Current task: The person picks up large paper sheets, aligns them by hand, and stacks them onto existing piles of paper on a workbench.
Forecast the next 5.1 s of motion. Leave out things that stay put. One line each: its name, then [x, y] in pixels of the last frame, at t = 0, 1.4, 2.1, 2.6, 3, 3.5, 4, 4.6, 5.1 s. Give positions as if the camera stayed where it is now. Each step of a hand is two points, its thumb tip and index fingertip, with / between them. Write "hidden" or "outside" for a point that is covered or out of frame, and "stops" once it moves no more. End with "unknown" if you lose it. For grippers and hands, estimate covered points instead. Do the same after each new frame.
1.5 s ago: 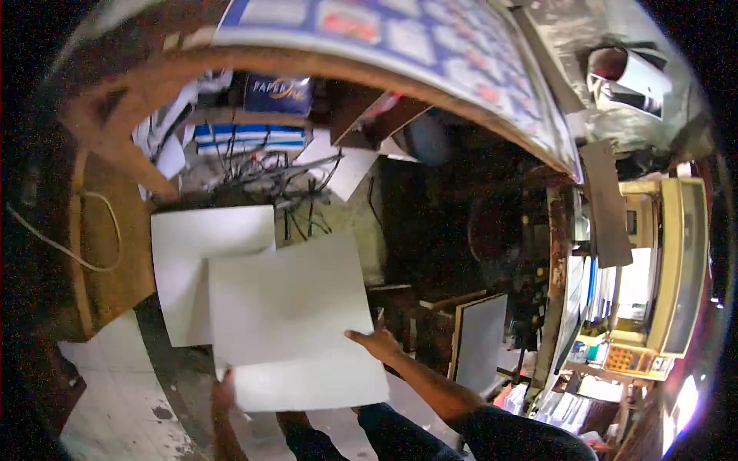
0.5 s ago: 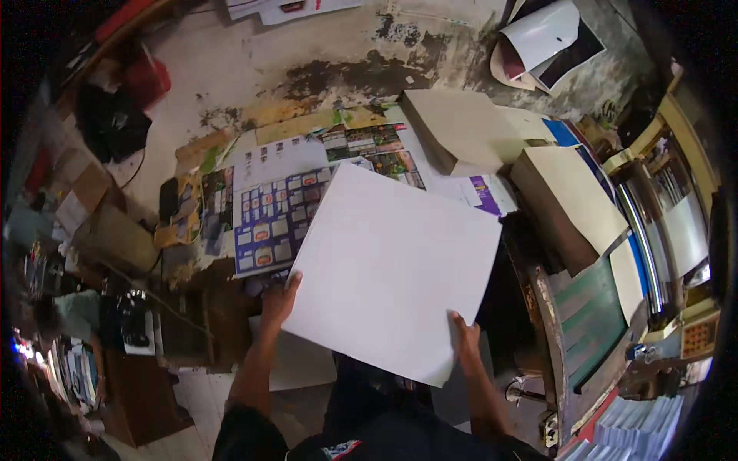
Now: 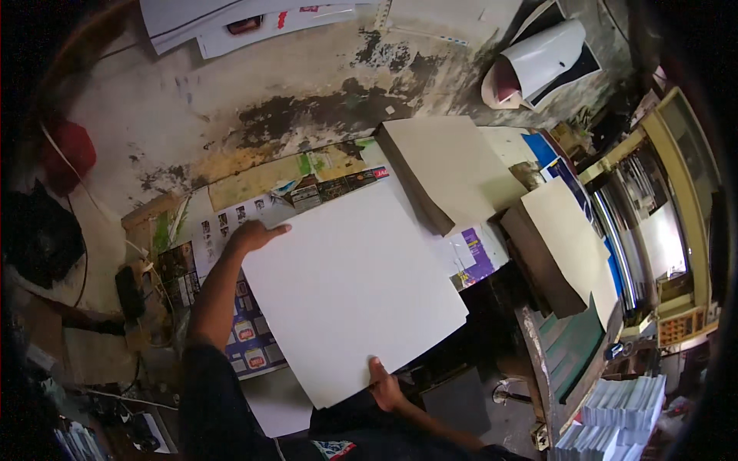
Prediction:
stack of large white paper sheets: [352, 288] [341, 290] [337, 272] [339, 273] [347, 275] [361, 322] stops
batch of white, beige-backed sheets: hidden hidden hidden hidden hidden [343, 280] [330, 250] stops
left hand: [289, 231]/[259, 246] [313, 381]/[296, 383] [301, 365]/[281, 369] [299, 371]/[287, 365] [337, 363]/[314, 348] [345, 353]/[339, 343] [313, 254]/[294, 263] [340, 323]/[321, 333] [335, 311]/[319, 322]
right hand: [377, 361]/[370, 362] [460, 293]/[456, 292] [457, 291]/[457, 287] [449, 298]/[451, 292] [457, 291]/[454, 287] [429, 303]/[438, 278] [359, 239]/[383, 236] [375, 304]/[400, 293] [369, 293]/[391, 290]

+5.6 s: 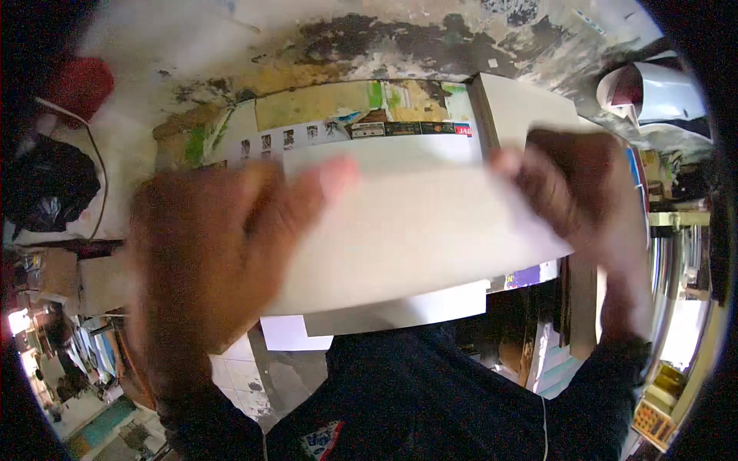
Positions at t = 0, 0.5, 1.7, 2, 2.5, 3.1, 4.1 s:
batch of white, beige-backed sheets: [398, 230] [372, 241] [375, 214] [374, 239] [376, 242] [379, 253] [375, 239]
left hand: [347, 198]/[283, 225] [322, 155]/[296, 169] [302, 189]/[297, 161] [284, 172]/[275, 168] [300, 338]/[295, 330] [310, 333]/[292, 326] [371, 328]/[362, 319]
right hand: [494, 176]/[528, 167] [395, 148]/[406, 147] [439, 184]/[433, 149] [437, 159]/[442, 144] [475, 312]/[477, 307] [479, 311]/[479, 308] [397, 325]/[397, 314]

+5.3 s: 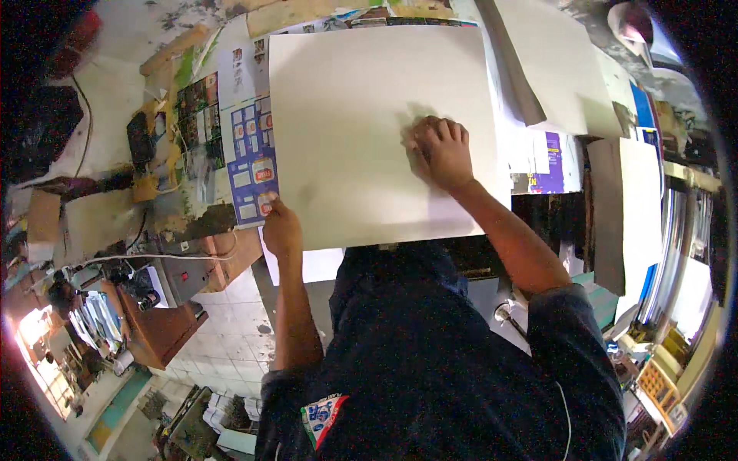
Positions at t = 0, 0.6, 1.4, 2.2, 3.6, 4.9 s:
stack of large white paper sheets: hidden hidden [304, 179] [304, 179] [304, 179] [375, 134]
batch of white, beige-backed sheets: [383, 136] [373, 133] [299, 22] [491, 73] [555, 58] [555, 58]
left hand: [281, 203]/[272, 209] [284, 202]/[273, 202] [82, 184]/[72, 195] outside [488, 121]/[481, 124] [331, 249]/[300, 220]
right hand: [412, 145]/[421, 125] [418, 145]/[419, 129] outside [580, 151]/[568, 156] [621, 121]/[607, 116] [498, 209]/[503, 193]

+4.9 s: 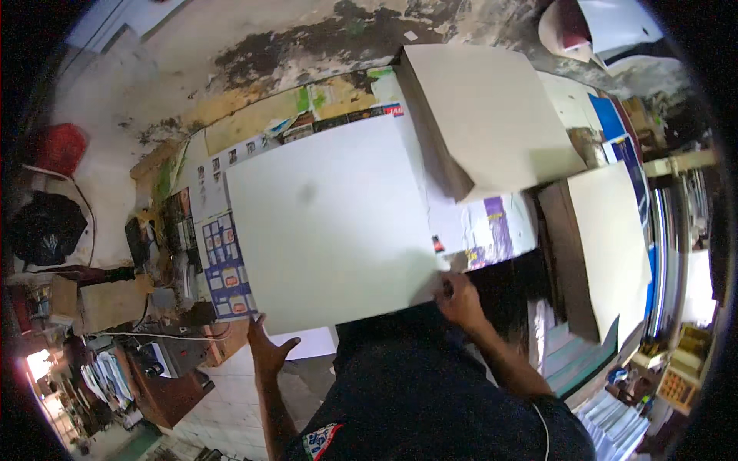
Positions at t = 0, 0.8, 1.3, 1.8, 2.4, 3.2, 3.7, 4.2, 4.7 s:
stack of large white paper sheets: [334, 225] [348, 217] [340, 298] stops
batch of white, beige-backed sheets: hidden hidden [314, 238] [307, 190] [318, 205] [236, 215] [320, 242] [314, 235] [299, 206]
left hand: [291, 339]/[263, 316] [305, 323]/[278, 306] [306, 314]/[294, 302] [285, 197]/[270, 207] [317, 287]/[298, 294] [212, 231]/[182, 253] [272, 175]/[257, 191] [236, 198]/[238, 197] [253, 209]/[242, 182]
right hand: [436, 291]/[441, 273] [450, 258]/[452, 252] [377, 305]/[391, 271] [324, 181]/[362, 180] [351, 279]/[378, 266] [291, 207]/[338, 172] [311, 161]/[343, 161] [374, 136]/[368, 142] [353, 179]/[345, 145]

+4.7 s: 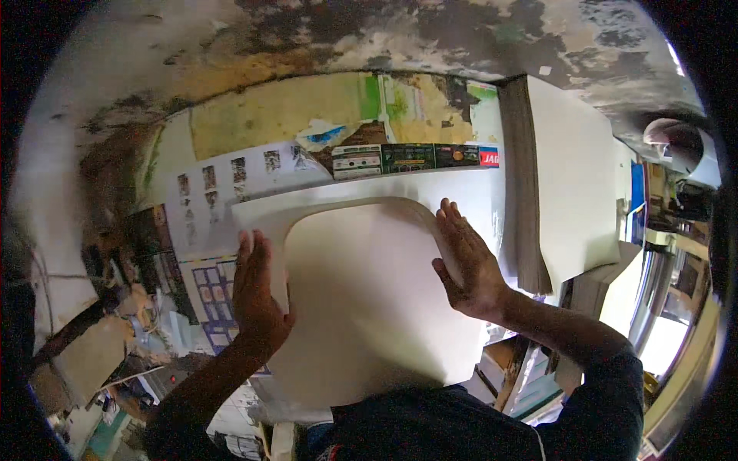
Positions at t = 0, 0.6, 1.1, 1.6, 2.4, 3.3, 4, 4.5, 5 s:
batch of white, beige-backed sheets: [369, 300] [361, 311] [369, 333] [375, 354] [381, 377] [362, 375] [367, 306] [404, 360] [507, 436]
left hand: [282, 275]/[265, 237] [246, 273]/[228, 260] [289, 396]/[282, 384] [327, 394]/[309, 390] [370, 398]/[356, 391] [323, 401]/[286, 390] [259, 382]/[244, 374] [296, 454]/[272, 449] outside
right hand: [439, 263]/[441, 213] [456, 224]/[465, 218] [472, 355]/[472, 345] [475, 356]/[475, 348] [393, 389]/[402, 380] [416, 391]/[427, 375] [391, 328]/[396, 309] [394, 327]/[406, 298] [530, 315]/[522, 222]

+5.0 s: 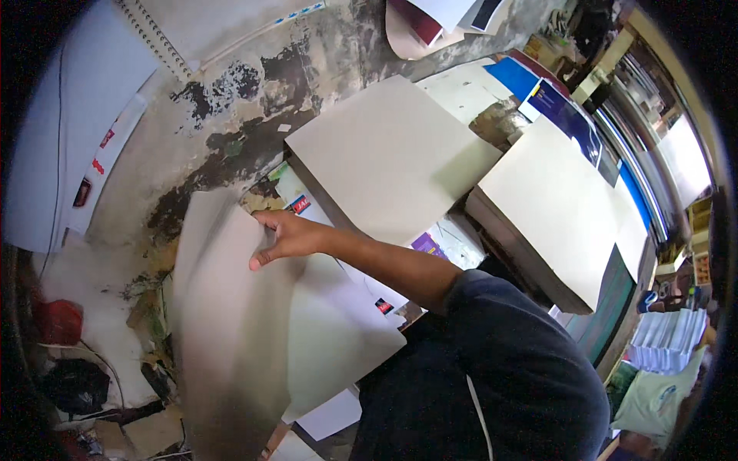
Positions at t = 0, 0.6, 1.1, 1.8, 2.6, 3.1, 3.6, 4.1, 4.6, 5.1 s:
stack of large white paper sheets: [340, 328] [340, 328] [340, 328] [340, 328] [340, 328] [340, 328] [340, 328] [297, 327] [354, 345] [354, 345]
batch of white, beige-backed sheets: [231, 328] [208, 326] [384, 201] [406, 151] [398, 149] [394, 160] [392, 151] stops
batch of white, beige-backed sheets: hidden hidden hidden hidden hidden hidden hidden hidden [280, 344] [260, 304]
left hand: outside [214, 402]/[214, 396] [295, 131]/[283, 135] [344, 140]/[336, 142] [383, 228]/[366, 235] [379, 211]/[372, 217] [341, 381]/[311, 367] [333, 391]/[317, 381] [310, 396]/[293, 389] [241, 316]/[240, 325]
right hand: [256, 269]/[244, 234] [246, 276]/[254, 233] [485, 239]/[472, 238] [455, 183]/[450, 195] [474, 119]/[478, 125] [472, 137]/[470, 122] [391, 344]/[377, 325] [366, 367]/[351, 360] [348, 366]/[342, 355] [262, 297]/[287, 279]

